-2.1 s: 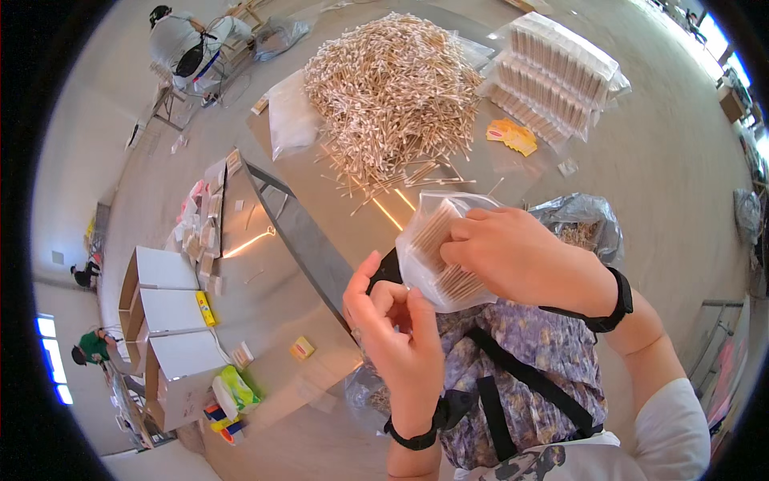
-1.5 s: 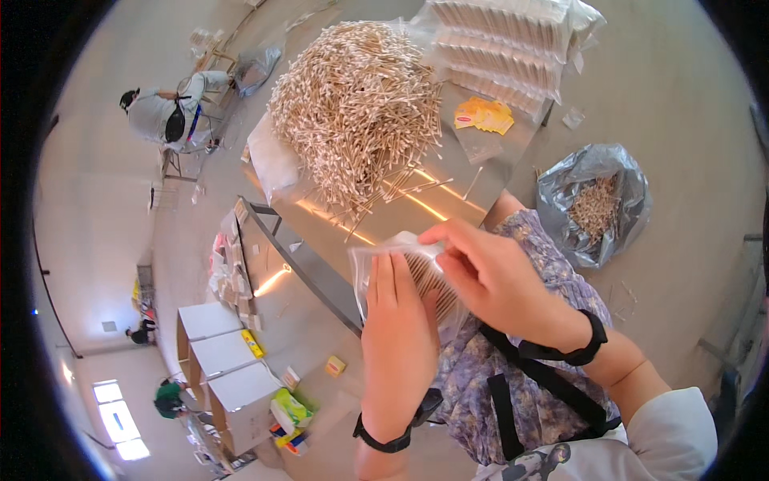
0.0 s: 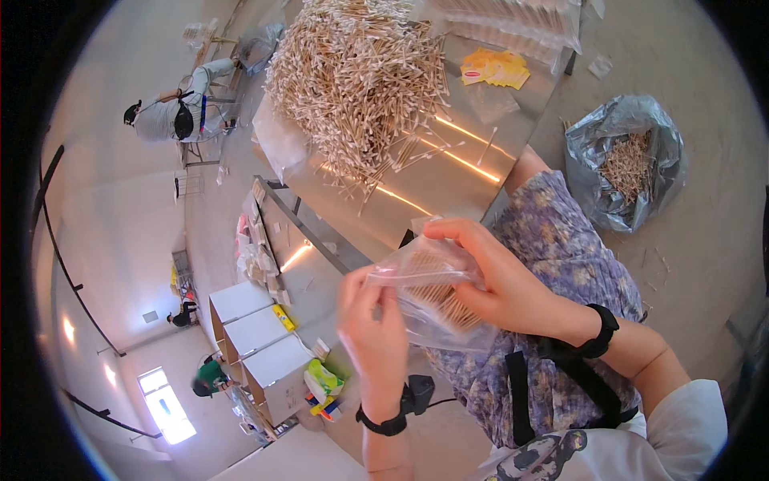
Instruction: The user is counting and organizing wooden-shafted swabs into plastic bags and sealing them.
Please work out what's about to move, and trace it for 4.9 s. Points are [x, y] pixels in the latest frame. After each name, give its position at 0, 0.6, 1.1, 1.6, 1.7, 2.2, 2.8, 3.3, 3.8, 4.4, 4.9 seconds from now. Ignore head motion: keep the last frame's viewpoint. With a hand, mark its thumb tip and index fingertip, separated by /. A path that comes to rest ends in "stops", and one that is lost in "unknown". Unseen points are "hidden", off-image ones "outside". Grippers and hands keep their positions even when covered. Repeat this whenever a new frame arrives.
large clear zip bag of swab packs: [433, 292] [394, 275] [411, 279] [404, 281] [394, 271] [413, 282] [400, 306] [401, 307] [400, 308] [402, 302] [405, 302]
left hand: [397, 287]/[393, 272] [402, 303]/[389, 284] [428, 307]/[428, 288] [415, 299]/[403, 283] [411, 294]/[398, 277] [339, 322]/[367, 327] [341, 336]/[354, 330] [346, 330]/[361, 329] [352, 327]/[368, 331] [365, 320]/[378, 322] [367, 319]/[381, 320]
right hand: [460, 282]/[430, 231] [420, 253]/[399, 214] [431, 233]/[407, 223] [418, 270]/[397, 231] [409, 308]/[395, 251] [396, 375]/[374, 350] [447, 252]/[432, 250] [440, 269]/[426, 269] [440, 276]/[421, 277] [441, 285]/[414, 285] [433, 300]/[406, 293]

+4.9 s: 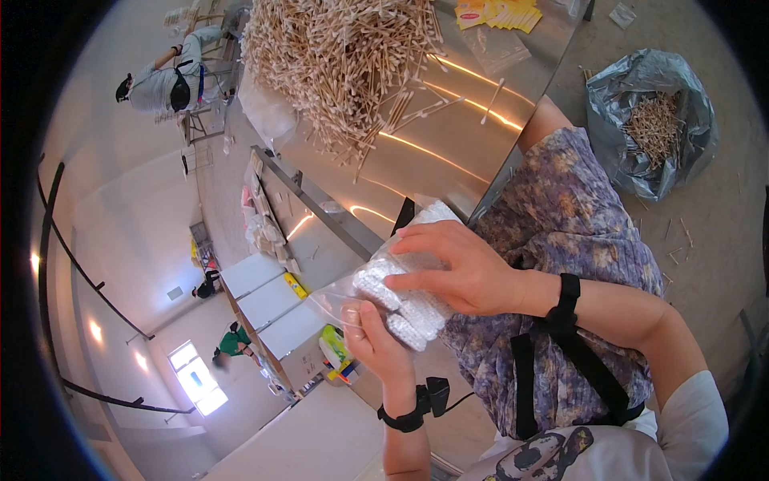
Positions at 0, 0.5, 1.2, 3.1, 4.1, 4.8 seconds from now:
large clear zip bag of swab packs: [399, 286] [403, 278] [396, 282] [400, 284] [428, 218] [542, 188]
left hand: [360, 304]/[375, 303] [344, 304]/[360, 301] [335, 312]/[347, 305] [354, 305]/[372, 304] [348, 310]/[328, 298] [312, 256]/[302, 262]
right hand: [429, 283]/[395, 281] [453, 213]/[429, 194] [447, 256]/[447, 230] [427, 292]/[409, 209] [471, 252]/[468, 181] [612, 212]/[609, 174]

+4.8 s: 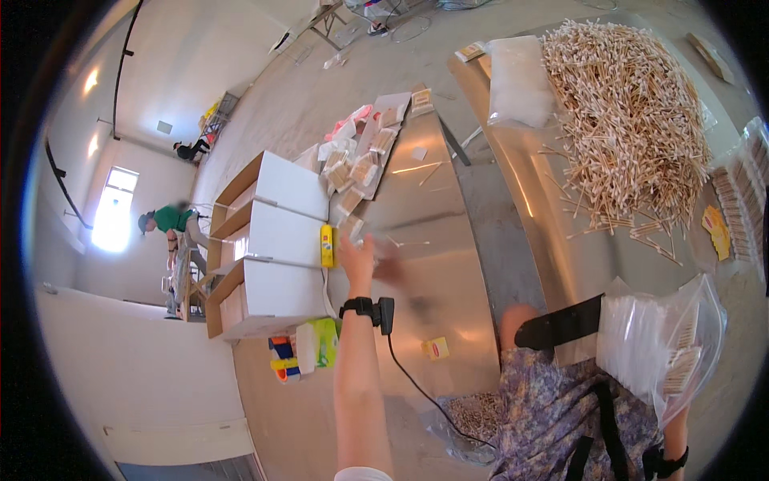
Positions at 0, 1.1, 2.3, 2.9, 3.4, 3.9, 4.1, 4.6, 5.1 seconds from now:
large clear zip bag of swab packs: [655, 346] [663, 330] [663, 330] [663, 330] [663, 330] [663, 330] [663, 330] [663, 330] [654, 325]
small swab pack with yellow label: [351, 227] [351, 227] [649, 326] [647, 299] [715, 348] [715, 348] [715, 348] [715, 348] hidden
small swab pack with yellow label: hidden hidden [607, 424] [611, 391] [661, 452] [720, 381] [720, 342] [656, 357] [670, 334]
left hand: [371, 235]/[348, 229] [387, 282]/[380, 276] [638, 398]/[631, 384] [638, 367]/[627, 326] [640, 443]/[669, 381] [669, 419]/[670, 362] [647, 373]/[634, 333] [640, 374]/[627, 333] [640, 376]/[638, 339]
right hand: [655, 385]/[671, 360] [678, 401]/[700, 367] [683, 415]/[716, 374] [684, 318]/[698, 307] outside/[676, 398] [707, 402]/[732, 373] [719, 369]/[739, 331] [665, 382]/[668, 358] [666, 366]/[672, 350]

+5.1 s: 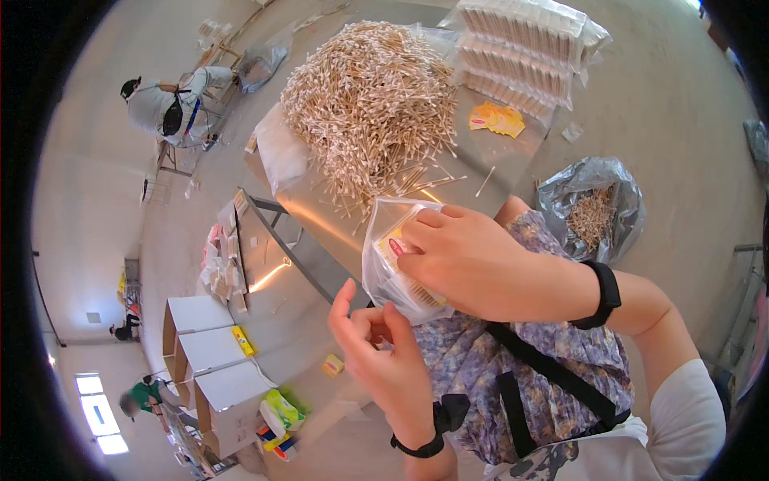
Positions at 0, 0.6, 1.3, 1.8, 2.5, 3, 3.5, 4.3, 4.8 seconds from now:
large clear zip bag of swab packs: [402, 259] [413, 261] [411, 275] [418, 264] [444, 291] [448, 299] [434, 301] [460, 290] [470, 287]
left hand: [393, 307]/[353, 285] [421, 273]/[424, 258] [364, 329]/[340, 306] [369, 294]/[362, 287] [443, 306]/[438, 299] [425, 312]/[422, 302] [390, 327]/[382, 317] [422, 313]/[412, 304] [439, 316]/[431, 304]
right hand: [438, 280]/[421, 267] [455, 235]/[448, 205] [376, 321]/[367, 289] [394, 282]/[385, 263] [460, 264]/[437, 233] [457, 279]/[444, 271] [451, 272]/[443, 266] [452, 256]/[453, 252] [477, 253]/[480, 244]

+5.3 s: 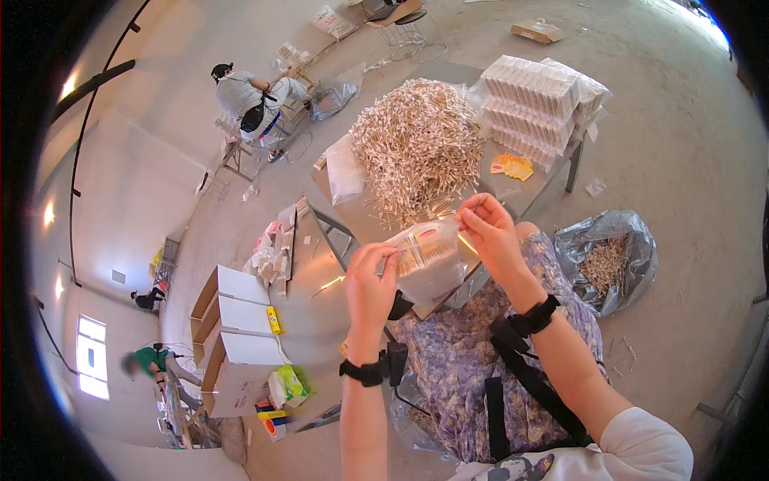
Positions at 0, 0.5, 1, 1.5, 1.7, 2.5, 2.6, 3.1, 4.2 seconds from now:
large clear zip bag of swab packs: [428, 259] [428, 268] [430, 273] [443, 271] [443, 271] [439, 271] [436, 271] [430, 274] [423, 277]
left hand: [395, 255]/[393, 253] [412, 278]/[409, 265] [404, 280]/[401, 275] [436, 253]/[429, 248] [443, 247]/[435, 244] [416, 269]/[411, 268] [410, 274]/[405, 271] [389, 290]/[385, 291] [372, 312]/[366, 312]
right hand: [465, 212]/[464, 207] [444, 246]/[438, 235] [446, 244]/[440, 241] [448, 244]/[444, 242] [452, 241]/[452, 240] [463, 239]/[468, 234] [463, 239]/[467, 234] [464, 235]/[469, 233] [454, 233]/[459, 231]

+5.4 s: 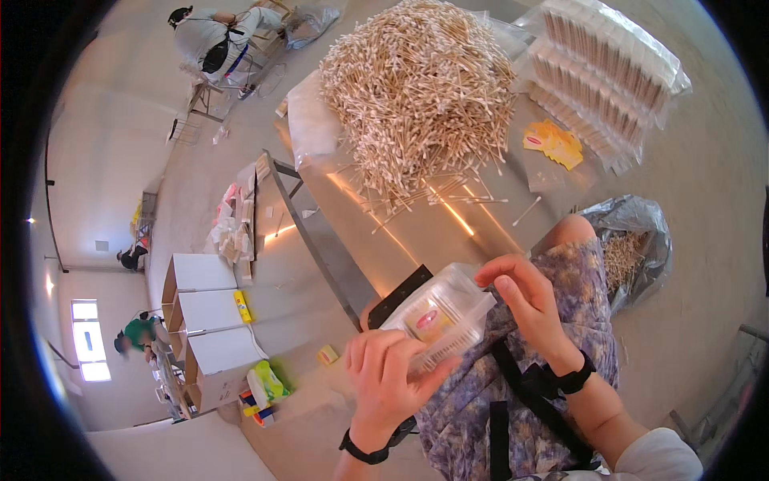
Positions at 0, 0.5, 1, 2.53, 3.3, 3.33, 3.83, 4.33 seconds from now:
large clear zip bag of swab packs: [439, 319] [425, 313] [440, 283] [458, 282] [456, 282] [454, 286] [464, 270] [443, 254]
left hand: [446, 349]/[418, 343] [363, 321]/[369, 324] [369, 305]/[362, 295] [399, 275]/[386, 257] [467, 268]/[432, 227] [468, 268]/[433, 229] [456, 241]/[425, 211] [498, 251]/[463, 215]
right hand: [497, 279]/[484, 276] [519, 291]/[510, 283] [499, 269]/[505, 229] [473, 247]/[476, 208] [468, 277]/[468, 225] [465, 281]/[464, 230] [486, 294]/[497, 246] [516, 280]/[519, 248]

